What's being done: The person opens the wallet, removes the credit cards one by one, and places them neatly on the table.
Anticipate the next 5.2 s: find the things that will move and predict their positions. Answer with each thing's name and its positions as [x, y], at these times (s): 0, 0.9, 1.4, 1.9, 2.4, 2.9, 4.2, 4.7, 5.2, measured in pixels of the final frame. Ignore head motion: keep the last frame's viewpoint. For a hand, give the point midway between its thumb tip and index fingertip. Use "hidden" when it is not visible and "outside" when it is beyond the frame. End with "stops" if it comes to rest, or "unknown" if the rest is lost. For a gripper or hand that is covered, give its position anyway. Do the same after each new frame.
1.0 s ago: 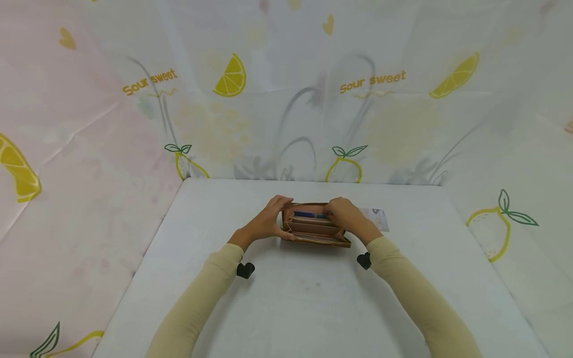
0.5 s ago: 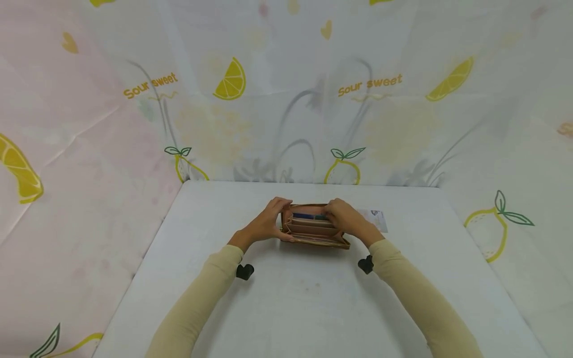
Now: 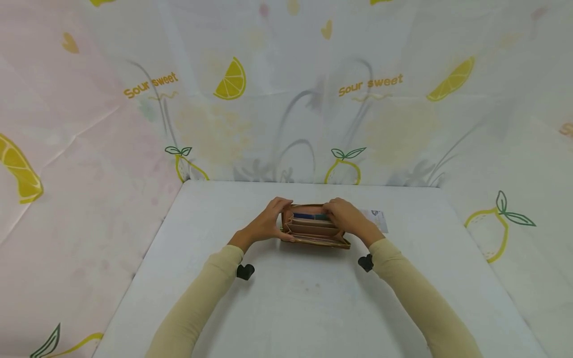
teal card: [321, 217] [324, 215] [330, 208] [346, 199] [374, 203] [395, 217] [394, 223] stops
right hand: [320, 215] [322, 210] [329, 201] [348, 194] [378, 199] [399, 213] [394, 221] [393, 221] [373, 201]

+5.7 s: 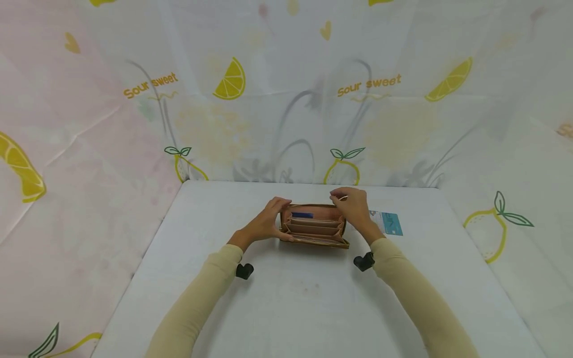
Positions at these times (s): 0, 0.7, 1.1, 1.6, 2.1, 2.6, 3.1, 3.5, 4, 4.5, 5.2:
left hand: [289, 221] [288, 221] [288, 221] [289, 222] [288, 223] [287, 223] [288, 222] [289, 222] [289, 222] [288, 223] [286, 232]
right hand: [327, 195] [297, 210] [297, 212] [295, 214] [295, 217] [296, 217] [295, 213] [296, 211] [290, 214] [287, 213] [294, 212]

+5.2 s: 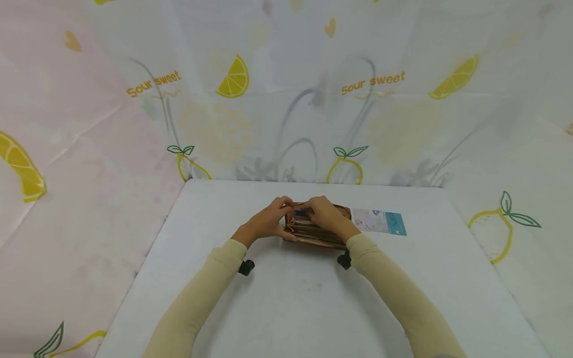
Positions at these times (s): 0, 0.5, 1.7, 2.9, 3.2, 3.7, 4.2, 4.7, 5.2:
dark blue card: [301, 213] [302, 211] [340, 195] [402, 218] [415, 223] stops
right hand: [297, 211] [299, 210] [341, 192] unknown

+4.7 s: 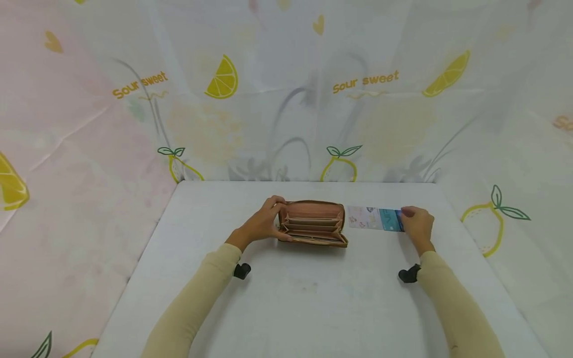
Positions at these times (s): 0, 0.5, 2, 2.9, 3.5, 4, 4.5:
right hand: [398, 211] [341, 209] [324, 233] [323, 239] [326, 235] [324, 232] [322, 229]

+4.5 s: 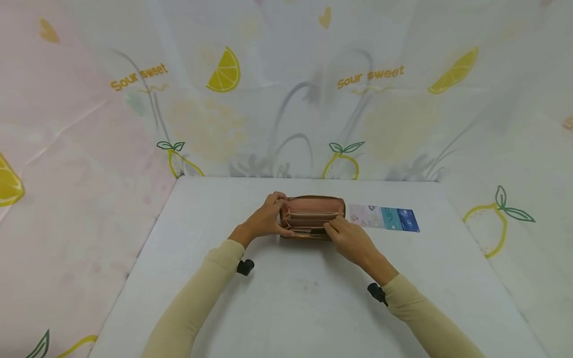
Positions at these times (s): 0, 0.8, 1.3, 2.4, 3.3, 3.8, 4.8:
plain black card: [319, 231] [356, 213] [364, 227] [362, 241] stops
right hand: [324, 227] [359, 211] [369, 224] [365, 241] [364, 243] [344, 222] [324, 236]

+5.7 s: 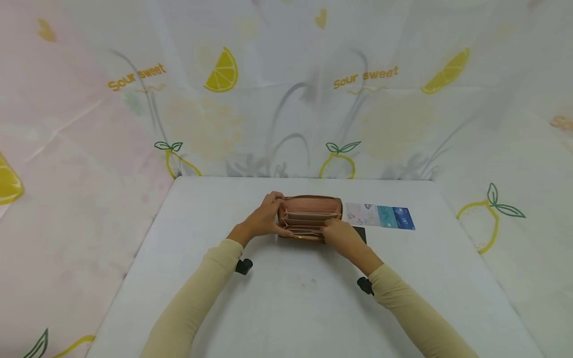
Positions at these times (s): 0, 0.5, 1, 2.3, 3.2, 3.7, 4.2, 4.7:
black card with lettering: hidden hidden hidden [361, 217] [380, 241] stops
right hand: [321, 235] [321, 233] [324, 235] [365, 216] [385, 242] [382, 242] stops

